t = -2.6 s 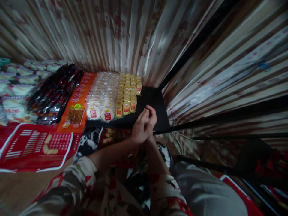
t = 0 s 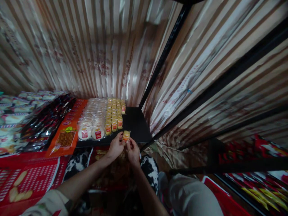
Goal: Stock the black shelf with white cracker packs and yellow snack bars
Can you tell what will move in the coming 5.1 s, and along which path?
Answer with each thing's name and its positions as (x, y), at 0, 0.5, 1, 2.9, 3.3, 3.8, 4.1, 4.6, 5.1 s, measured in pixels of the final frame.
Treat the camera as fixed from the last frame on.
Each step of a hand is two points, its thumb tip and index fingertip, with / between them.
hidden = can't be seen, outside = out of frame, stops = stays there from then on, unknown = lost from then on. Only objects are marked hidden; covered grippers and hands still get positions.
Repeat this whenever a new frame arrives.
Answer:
yellow snack bar with red label: (126, 136) (132, 117) (125, 112) stops
yellow snack bar with red label: hidden hidden hidden hidden hidden hidden hidden (117, 152) (128, 134)
left hand: (123, 140)/(124, 132) (132, 126)/(131, 121) (131, 117)/(131, 113) (133, 139)/(132, 130) (112, 162)/(114, 158) unknown
right hand: (128, 142)/(127, 138) (133, 122)/(133, 121) (127, 116)/(126, 113) (132, 130)/(131, 126) (114, 158)/(110, 154) (104, 165)/(102, 164) unknown

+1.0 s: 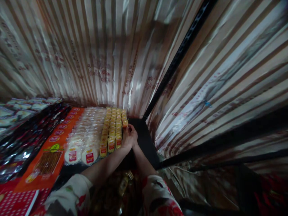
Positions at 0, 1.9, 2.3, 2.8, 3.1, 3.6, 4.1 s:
yellow snack bar with red label: hidden hidden hidden hidden hidden (109, 189) (127, 161)
left hand: (132, 133)/(133, 127) (133, 169)/(132, 154) (104, 200)/(108, 191) unknown
right hand: (128, 130)/(127, 126) (132, 152)/(132, 145) (107, 191)/(102, 184) (94, 199)/(92, 197) unknown

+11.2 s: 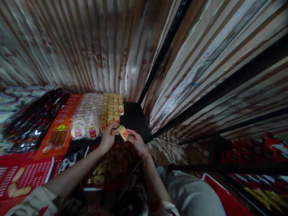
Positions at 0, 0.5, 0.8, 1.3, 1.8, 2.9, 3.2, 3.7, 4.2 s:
yellow snack bar with red label: (123, 133) (128, 117) (123, 114) stops
yellow snack bar with red label: hidden hidden hidden hidden hidden hidden hidden (115, 148) (121, 141)
left hand: (115, 131)/(118, 125) (126, 129)/(127, 123) (127, 122)/(126, 118) (126, 121)/(125, 117) (127, 120)/(126, 116) (123, 156)/(125, 154) (120, 156)/(122, 153) (116, 140)/(112, 149) (117, 141)/(117, 144)
right hand: (126, 138)/(125, 131) (127, 121)/(128, 118) (124, 118)/(124, 115) (125, 117)/(126, 112) (125, 118)/(125, 113) (123, 157)/(121, 151) (123, 158)/(120, 152) (120, 151)/(117, 148) (127, 138)/(128, 134)

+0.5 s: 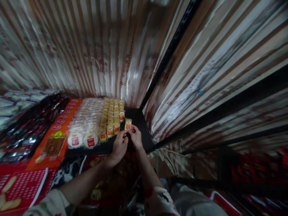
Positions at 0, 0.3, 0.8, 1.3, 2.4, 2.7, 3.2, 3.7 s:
yellow snack bar with red label: (128, 125) (124, 121) (123, 119) (122, 120) stops
yellow snack bar with red label: hidden hidden hidden hidden hidden hidden (114, 159) (121, 152)
left hand: (126, 138)/(128, 131) (128, 130)/(127, 125) (126, 129)/(126, 124) (127, 128)/(127, 123) (123, 167)/(125, 165) (119, 167)/(121, 163) (115, 150)/(110, 161) (117, 153)/(116, 156)
right hand: (128, 129)/(129, 126) (125, 125)/(124, 122) (125, 124)/(126, 118) (125, 125)/(126, 120) (122, 168)/(121, 161) (122, 169)/(119, 162) (119, 163)/(117, 159) (127, 149)/(129, 144)

